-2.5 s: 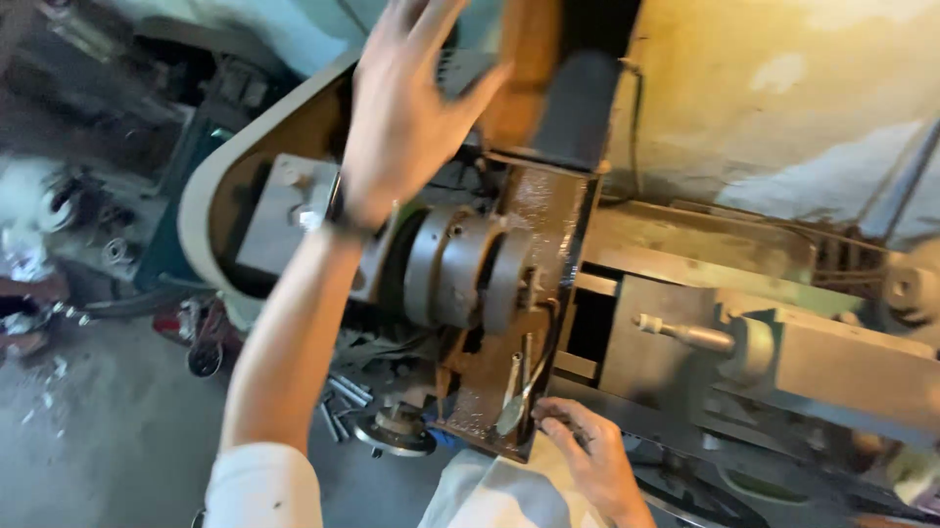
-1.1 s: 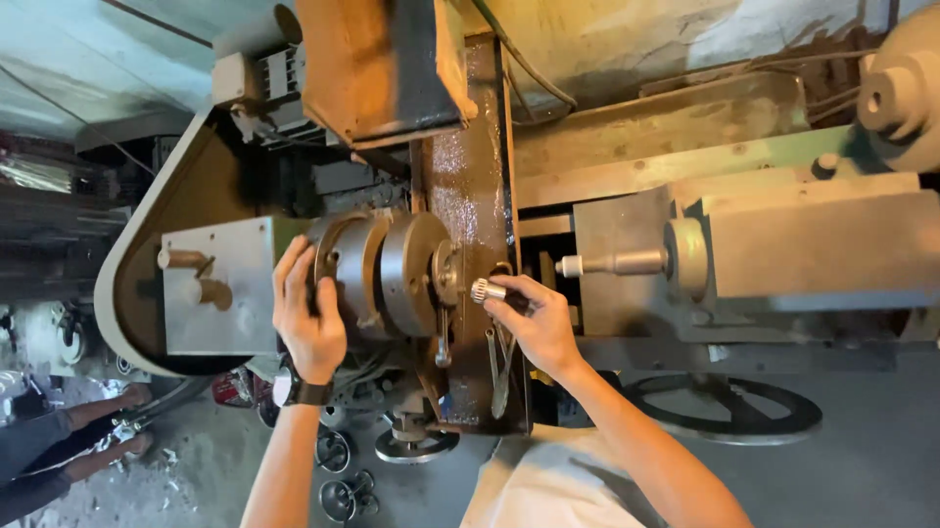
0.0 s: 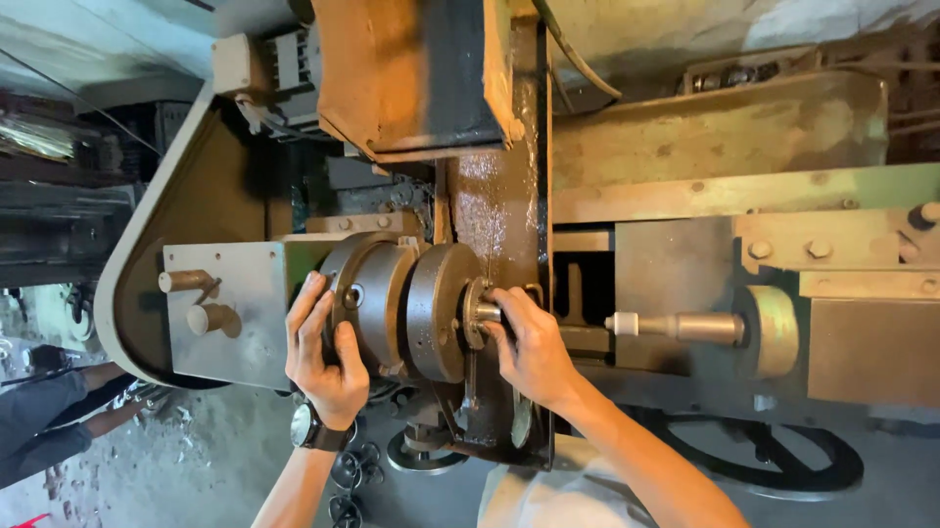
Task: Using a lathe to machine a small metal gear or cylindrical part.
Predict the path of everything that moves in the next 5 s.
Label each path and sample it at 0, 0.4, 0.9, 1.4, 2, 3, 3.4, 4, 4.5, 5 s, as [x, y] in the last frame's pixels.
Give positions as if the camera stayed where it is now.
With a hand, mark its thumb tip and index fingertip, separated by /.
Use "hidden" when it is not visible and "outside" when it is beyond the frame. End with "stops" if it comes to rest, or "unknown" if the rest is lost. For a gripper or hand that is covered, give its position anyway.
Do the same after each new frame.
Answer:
round steel lathe chuck: [407, 308] [405, 306] [409, 308] [407, 310] [400, 321] [393, 349] [360, 331] stops
long slim metal wrench: [521, 414] [521, 414] [521, 414] [521, 414] [521, 414] outside [476, 421] [474, 397] stops
left hand: [336, 318]/[329, 287] [337, 325]/[328, 293] [335, 321]/[327, 289] [330, 326]/[321, 296] [328, 340]/[302, 315] [333, 316]/[304, 280] [518, 277]/[532, 250] [521, 269]/[528, 253] [532, 278]/[528, 253] [539, 294]/[526, 259]
right hand: [490, 323]/[492, 292] [517, 216]/[468, 223] [494, 215]/[445, 242] [489, 216]/[444, 241] [533, 412]/[576, 386] outside/[476, 517] [486, 445]/[473, 411] [497, 423]/[485, 404] [483, 414]/[472, 398] [473, 417]/[461, 400]

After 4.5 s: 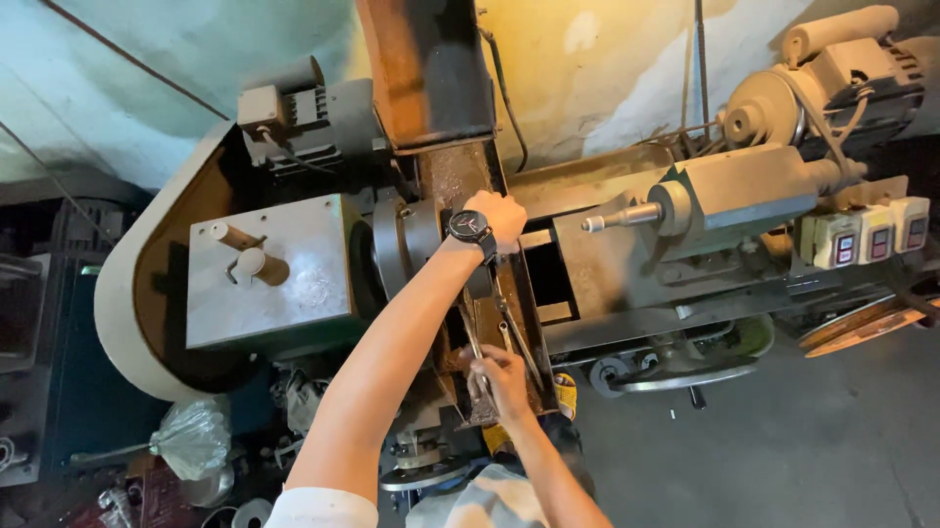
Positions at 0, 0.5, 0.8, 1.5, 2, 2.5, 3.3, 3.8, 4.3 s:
small cylindrical metal gear: hidden hidden hidden hidden [518, 197] [275, 310] [381, 258] stops
curved green hinged chuck guard: [426, 70] [426, 70] [426, 70] [426, 70] [426, 70] [426, 70] [421, 12] [405, 120] [387, 240]
long slim metal wrench: [473, 340] [469, 343] [466, 337] [524, 341] [514, 334] stops
large handwheel with crank handle: [684, 374] [684, 374] [684, 374] [684, 374] [684, 374] [684, 374] [684, 374] [684, 374] [653, 362]
sliding spindle carriage with motor: [742, 191] [742, 191] [742, 191] [742, 191] [742, 191] [742, 191] [742, 191] [742, 191] [603, 236]
left hand: [507, 240]/[502, 226] [515, 244]/[503, 224] [517, 241]/[502, 224] [529, 237]/[507, 226] [526, 194]/[507, 182] [287, 289]/[264, 287] outside unknown
right hand: [483, 356]/[471, 350] [476, 357]/[464, 349] [466, 357]/[455, 350] [536, 390]/[539, 388] [539, 380]/[541, 360] [553, 408]/[543, 399] [632, 385]/[628, 375] [683, 400]/[700, 390] [664, 396]/[664, 397]

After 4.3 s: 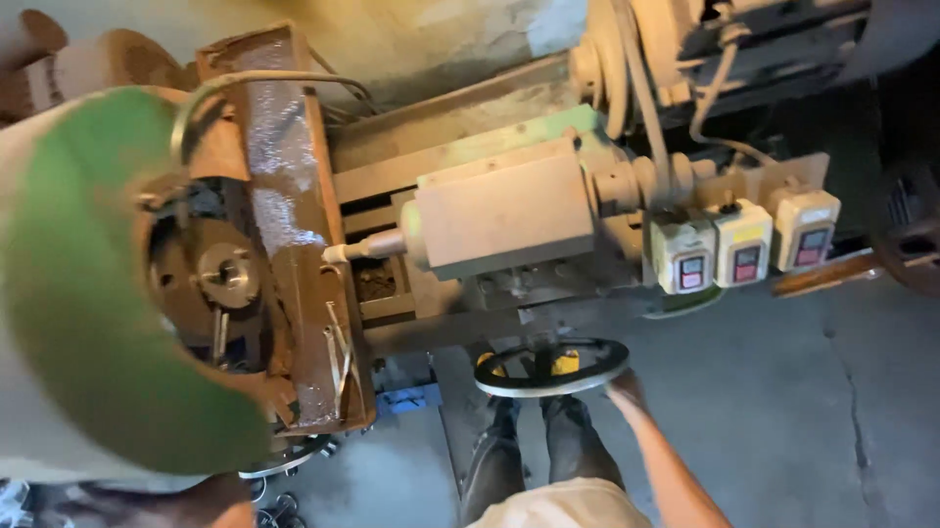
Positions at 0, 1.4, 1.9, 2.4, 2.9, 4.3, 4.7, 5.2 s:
curved green hinged chuck guard: [96, 293] [111, 329] stops
large handwheel with crank handle: [551, 367] [602, 373] [631, 405] [631, 405] [631, 405] [596, 353] [592, 344] [586, 345]
sliding spindle carriage with motor: [502, 213] [495, 198] [465, 218] [465, 218] [465, 218] [455, 167] [444, 159] [460, 162]
left hand: [313, 480]/[242, 470] [559, 486]/[547, 447] [634, 374]/[626, 338] [626, 258]/[616, 222] [629, 256]/[622, 214] [527, 289]/[506, 224] [511, 288]/[495, 228] [517, 280]/[512, 226]
right hand: [602, 375]/[605, 374] [613, 388]/[618, 380] [722, 300]/[752, 281] [673, 256]/[739, 226] [726, 232]/[732, 218] [584, 392]/[584, 393] [513, 389]/[515, 397] [645, 367]/[648, 374]

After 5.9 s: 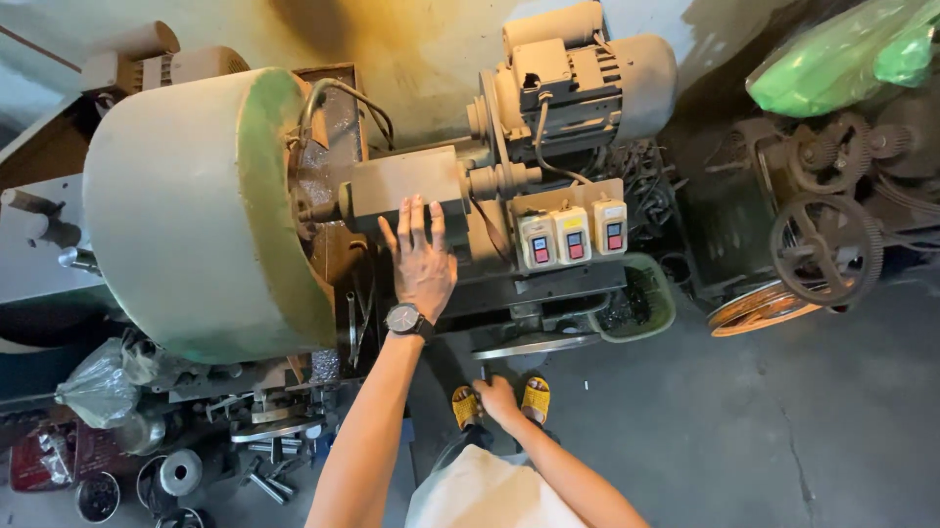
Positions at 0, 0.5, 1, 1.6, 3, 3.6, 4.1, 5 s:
right hand: [479, 378]/[483, 387] [531, 376]/[534, 380] [585, 364]/[589, 371] [469, 382]/[474, 393] [470, 386]/[472, 392] [584, 366]/[587, 374] [538, 374]/[540, 385] [580, 367]/[584, 376]

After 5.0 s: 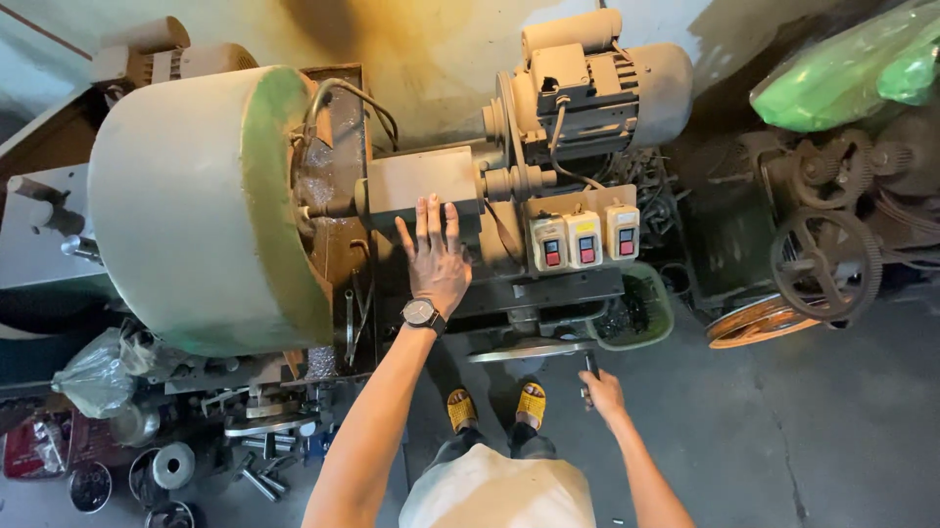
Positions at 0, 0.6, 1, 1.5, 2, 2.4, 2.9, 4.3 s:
large handwheel with crank handle: [532, 349] [535, 350] [540, 343] [534, 349] [537, 349] [536, 349] [529, 353] [560, 341]
left hand: [464, 251]/[448, 204] [459, 254]/[447, 206] [456, 260]/[438, 202] [466, 259]/[445, 203] [463, 258]/[449, 204] [463, 261]/[440, 204] [472, 260]/[445, 206] [558, 291]/[562, 248]
right hand: [578, 372]/[581, 381] [517, 383]/[521, 393] [478, 385]/[482, 398] [585, 370]/[587, 380] [544, 382]/[546, 388] [471, 386]/[472, 400] [583, 384]/[580, 390] [593, 295]/[599, 247]

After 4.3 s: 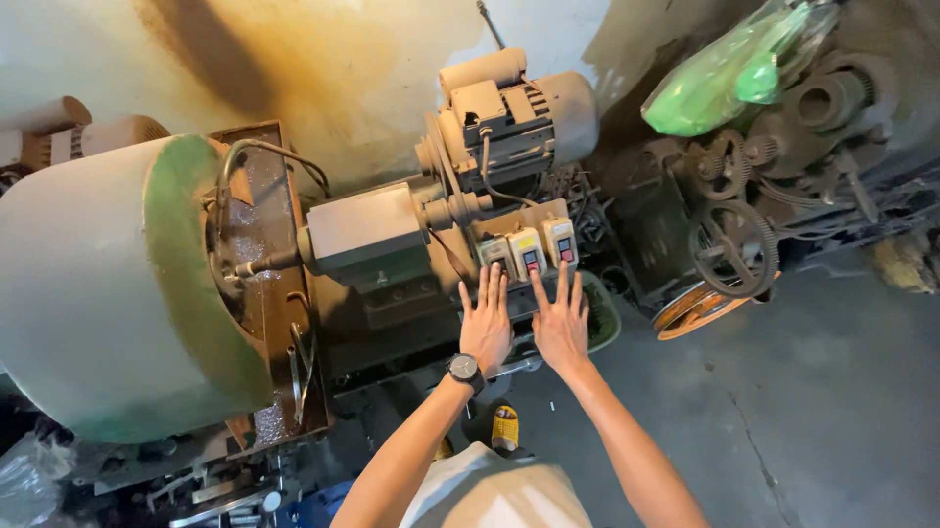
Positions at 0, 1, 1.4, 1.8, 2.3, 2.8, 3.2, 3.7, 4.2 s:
curved green hinged chuck guard: [125, 290] [125, 290] [125, 290] [125, 290] [125, 290] [151, 323] outside [73, 163] [110, 186]
large handwheel with crank handle: [514, 367] [485, 411] [482, 413] [487, 402] [475, 376] [444, 384] stops
sliding spindle carriage with motor: [367, 232] [339, 289] [355, 291] [403, 260] [453, 214] [374, 239] stops
left hand: [504, 317]/[500, 274] [421, 419]/[415, 395] [441, 411]/[439, 390] [444, 416]/[440, 394] [308, 440]/[293, 428] [173, 456]/[101, 464] outside outside outside
right hand: [538, 314]/[533, 268] [422, 451]/[423, 448] [534, 414]/[533, 417] [448, 449]/[443, 439] [533, 403]/[542, 397] [338, 456]/[340, 441] [280, 443]/[279, 435] [321, 399]/[320, 396] [305, 387]/[303, 382]

